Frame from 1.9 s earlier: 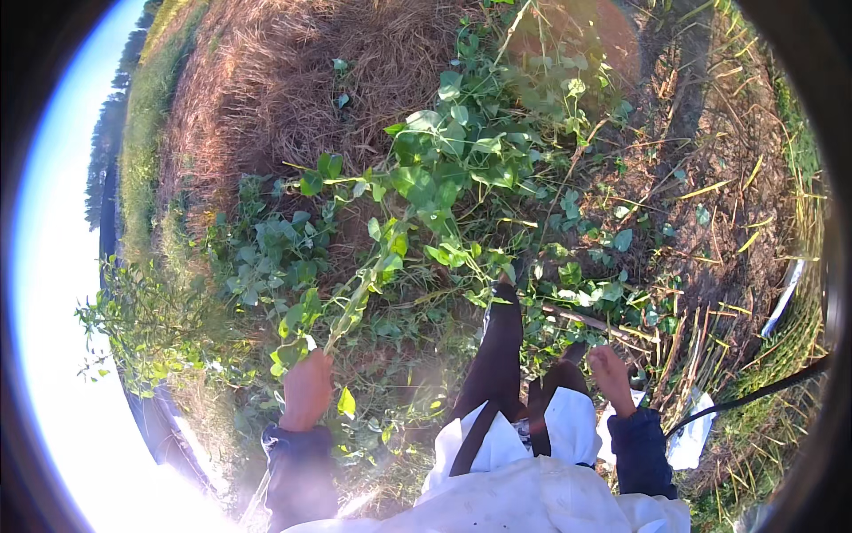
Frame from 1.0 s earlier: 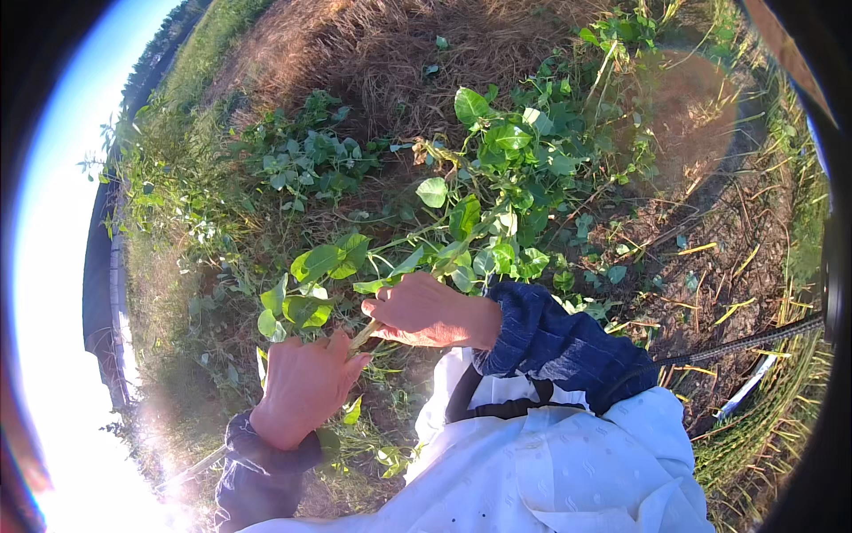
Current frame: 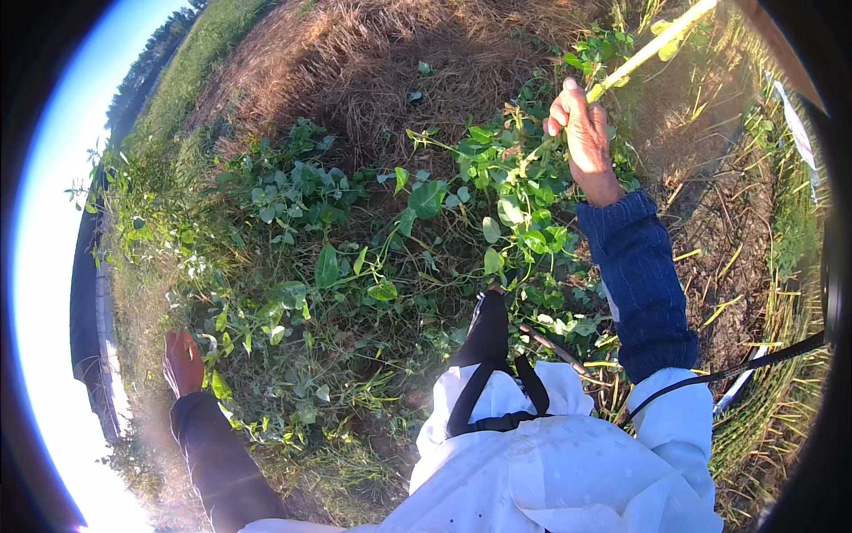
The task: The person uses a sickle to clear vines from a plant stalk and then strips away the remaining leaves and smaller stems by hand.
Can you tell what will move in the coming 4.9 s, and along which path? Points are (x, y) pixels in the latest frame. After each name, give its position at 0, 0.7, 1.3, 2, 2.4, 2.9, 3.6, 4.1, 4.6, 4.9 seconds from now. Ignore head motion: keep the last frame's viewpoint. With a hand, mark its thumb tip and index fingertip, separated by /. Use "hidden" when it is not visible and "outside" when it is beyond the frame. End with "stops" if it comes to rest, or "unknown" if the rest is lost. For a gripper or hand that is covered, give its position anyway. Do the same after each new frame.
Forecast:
long green stalk with seed pods: (599, 91) (734, 324) (688, 309) (665, 196) (713, 198) (717, 217) (653, 259) (671, 268) (740, 188) (739, 164)
tangle of leafy green vines: (519, 187) (641, 185) (637, 173) (598, 49) (624, 86) (618, 115) (575, 82) (580, 84) (636, 73) (662, 119)
left hand: (190, 346)/(186, 340) (591, 209)/(613, 183) (600, 170)/(611, 168) (544, 88)/(544, 86) (579, 132)/(583, 111) (599, 181)/(608, 178) (526, 111)/(524, 111) (579, 176)/(588, 168) (654, 136)/(673, 124) (718, 177)/(716, 184)

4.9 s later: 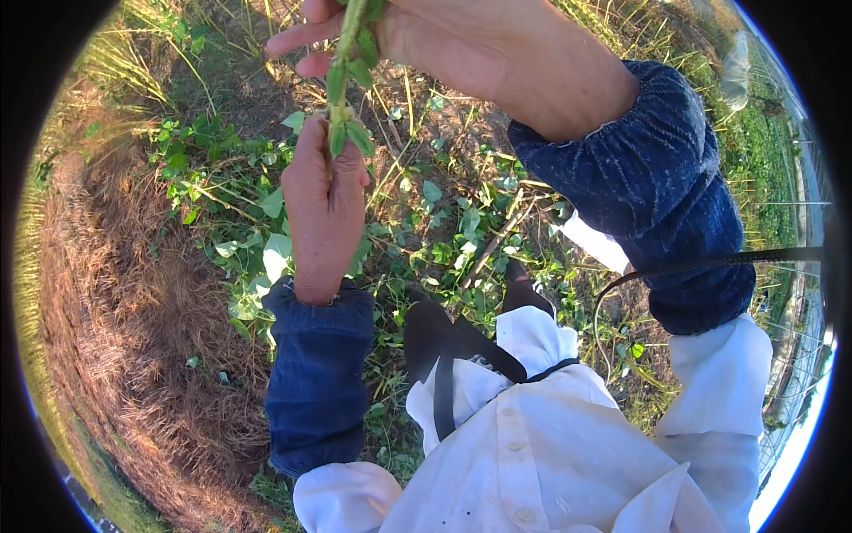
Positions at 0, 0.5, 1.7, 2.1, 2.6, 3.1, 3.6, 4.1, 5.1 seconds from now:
long green stalk with seed pods: (339, 93) (291, 387) (319, 415) (337, 400) (372, 377) (335, 422) (243, 522) (186, 525) (236, 526)
sickle with wooden handle: (490, 247) (490, 247) (492, 295) (492, 293) (514, 281) (504, 266) (368, 229) (249, 317) (254, 263)
tangle of leafy green vines: (273, 253) (275, 363) (312, 391) (311, 378) (310, 371) (335, 354) (272, 369) (286, 358) (277, 343)
left hand: (353, 131)/(359, 127) (200, 404)/(207, 394) (262, 454)/(274, 442) (286, 439)/(295, 428) (363, 427)/(362, 413) (302, 488)/(328, 474) outside unknown
right hand: outside (499, 285)/(495, 282) (471, 312)/(467, 311) (467, 320)/(466, 318) (485, 303)/(476, 308) (551, 265)/(544, 258) (464, 276)/(460, 276) (261, 282)/(263, 261) (245, 242)/(260, 232)

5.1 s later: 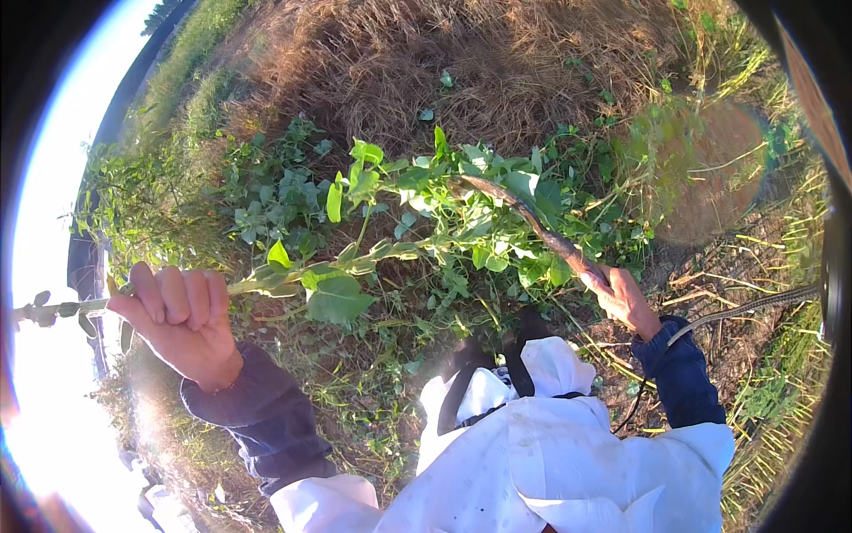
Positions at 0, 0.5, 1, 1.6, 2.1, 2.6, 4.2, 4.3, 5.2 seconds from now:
long green stalk with seed pods: (286, 277) (303, 321) (292, 299) (273, 308) (295, 206) (599, 315) hidden hidden hidden
sickle with wooden handle: (559, 245) (590, 271) (491, 210) (571, 242) (582, 328) (503, 465) (433, 501) (437, 502) (468, 429)
tangle of leafy green vines: (466, 207) (472, 237) (429, 244) (536, 221) (536, 221) (536, 221) (536, 221) (536, 221) hidden
slender green stalk with few leaves: (579, 348) (579, 348) (579, 348) (579, 348) (579, 348) (579, 348) (579, 348) (579, 348) (608, 368)
left hand: (109, 298)/(152, 313) (119, 353)/(155, 359) (113, 340)/(142, 351) (95, 409)/(118, 419) (139, 171)/(163, 202) (697, 260)/(654, 253) (502, 422)/(502, 422) (503, 401)/(503, 401) (569, 323)/(568, 315)
right hand: (586, 276)/(588, 283) (590, 281)/(612, 276) (548, 263)/(550, 246) (593, 262)/(592, 274) (583, 362)/(590, 373) (474, 475)/(465, 479) (413, 500)/(403, 500) (419, 501)/(409, 501) (455, 433)/(447, 432)

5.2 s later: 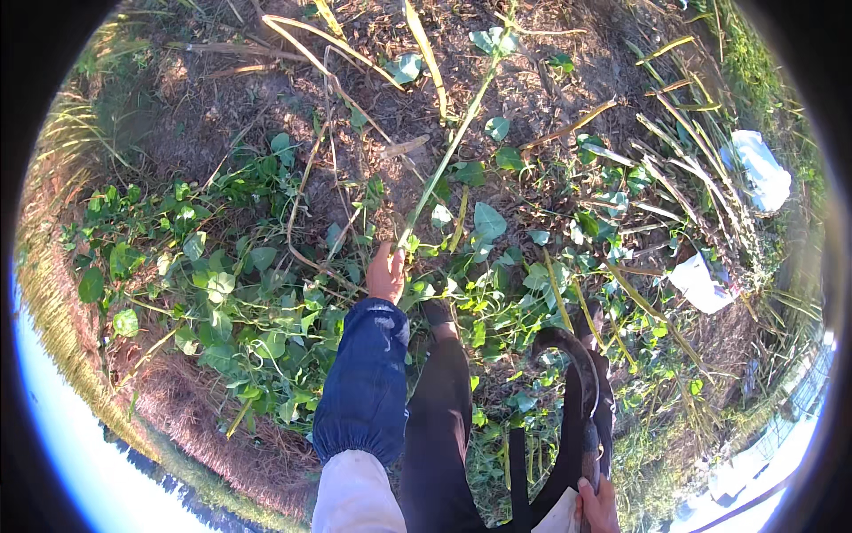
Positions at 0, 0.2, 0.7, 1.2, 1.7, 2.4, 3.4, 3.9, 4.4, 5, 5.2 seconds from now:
sickle with wooden handle: (590, 433) (604, 441) (626, 460) (631, 478) (715, 452) (758, 421) (747, 422) (649, 473) (661, 446) (695, 433) (668, 435)
slender green stalk with few leaves: (449, 153) (345, 137) hidden hidden hidden hidden (806, 338) (808, 235) hidden hidden hidden
left hand: (397, 251)/(390, 247) (359, 289)/(359, 285) unknown
right hand: (579, 481)/(577, 486) (595, 486)/(595, 493) (621, 497)/(620, 501) (622, 514)/(619, 504) (693, 491)/(687, 491) (750, 441)/(743, 438) (739, 432)/(739, 428) (632, 494)/(635, 489) (642, 473)/(643, 472) (669, 473)/(682, 458) (641, 486)/(649, 481)

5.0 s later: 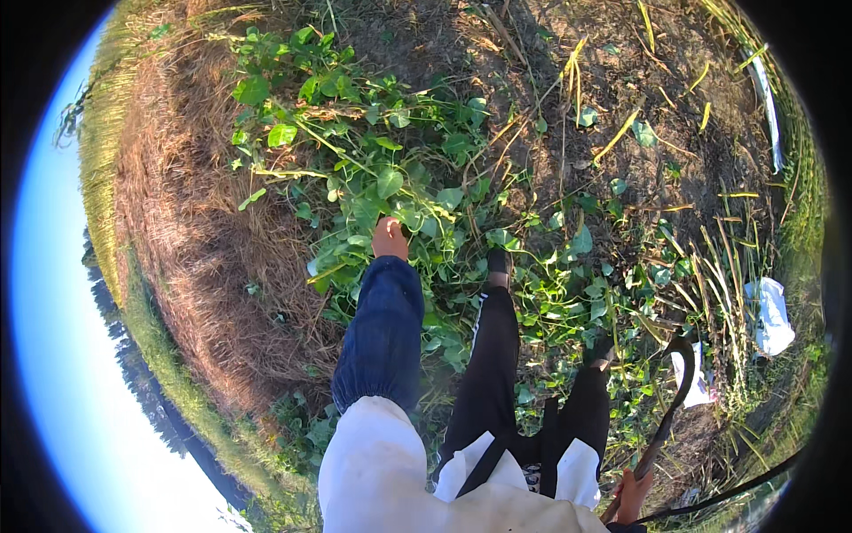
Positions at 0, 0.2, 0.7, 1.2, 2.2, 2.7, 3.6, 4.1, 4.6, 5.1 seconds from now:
sickle with wooden handle: (655, 446) (646, 417) (498, 114) (255, 74) (328, 1) (363, 58) outside outside outside outside
thin vine-wrapped stalk: (346, 157) (346, 157) (325, 181) (209, 205) (176, 124) (176, 124) hidden hidden hidden hidden
thick green podded stalk with vines: hidden hidden (270, 45) (270, 45) (270, 45) (257, 46) (222, 81) (225, 78) (213, 76) (216, 48)
dry brown stalk with pods: hidden hidden hidden hidden hidden hidden hidden (169, 60) (169, 60) outside
left hand: (394, 221)/(396, 217) (369, 169)/(361, 171) (316, 198)/(322, 200) (183, 258)/(189, 267) (266, 89)/(269, 87) (279, 48)/(276, 56) (239, 86)/(242, 85) (244, 98)/(248, 103) (196, 121)/(202, 124) (199, 95)/(201, 102)
right hand: (627, 472)/(639, 466) (617, 450)/(621, 454) (530, 275)/(542, 270) (266, 82)/(284, 91) (339, 15)/(353, 23) (372, 64)/(382, 78) outside outside outside outside

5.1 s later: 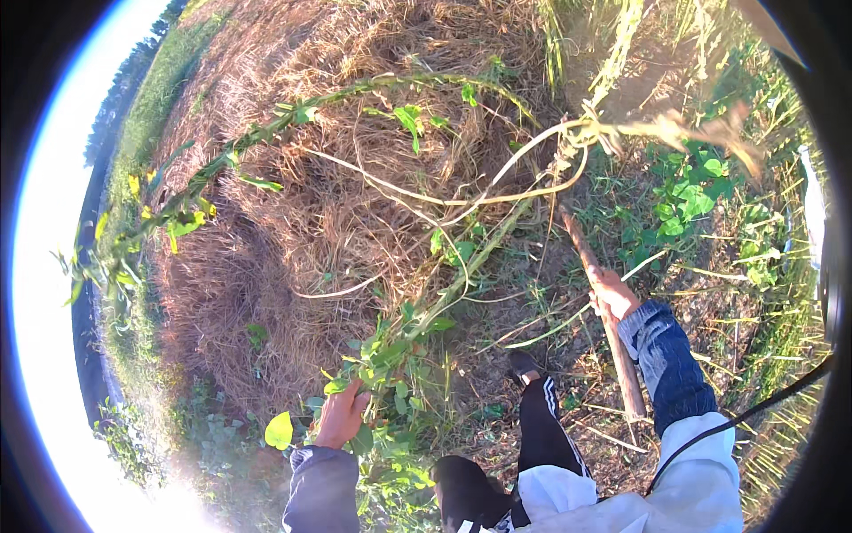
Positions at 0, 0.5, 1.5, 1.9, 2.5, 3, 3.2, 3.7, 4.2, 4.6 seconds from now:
sickle with wooden handle: (590, 264) (601, 279) (693, 384) (558, 372) (536, 303) (544, 291) (564, 303) (561, 318) (595, 339) (607, 427)
thick green podded stalk with vines: (437, 304) (452, 333) (432, 359) (431, 326) (449, 336) (462, 348) (459, 352) (440, 363) (447, 376) (445, 359)
dry brown stalk with pods: (626, 129) (410, 286) (441, 352) (441, 346) (449, 312) (485, 314) (548, 345) (505, 218) (465, 319) (351, 401)
left hand: (369, 391)/(363, 377) (405, 414)/(399, 401) (415, 422)/(407, 407) (410, 387)/(391, 375) (428, 404)/(418, 393) (450, 412)/(436, 402) (437, 419)/(421, 402) (411, 428)/(403, 413) (404, 440)/(397, 423) (421, 437)/(409, 423)
right hand: (590, 258)/(593, 274) (599, 268)/(601, 283) (695, 412)/(684, 428) (593, 420)/(584, 439) (534, 306)/(538, 312) (542, 289)/(545, 300) (549, 293)/(551, 299) (567, 334)/(567, 340) (608, 377)/(605, 386) (617, 494)/(621, 495)

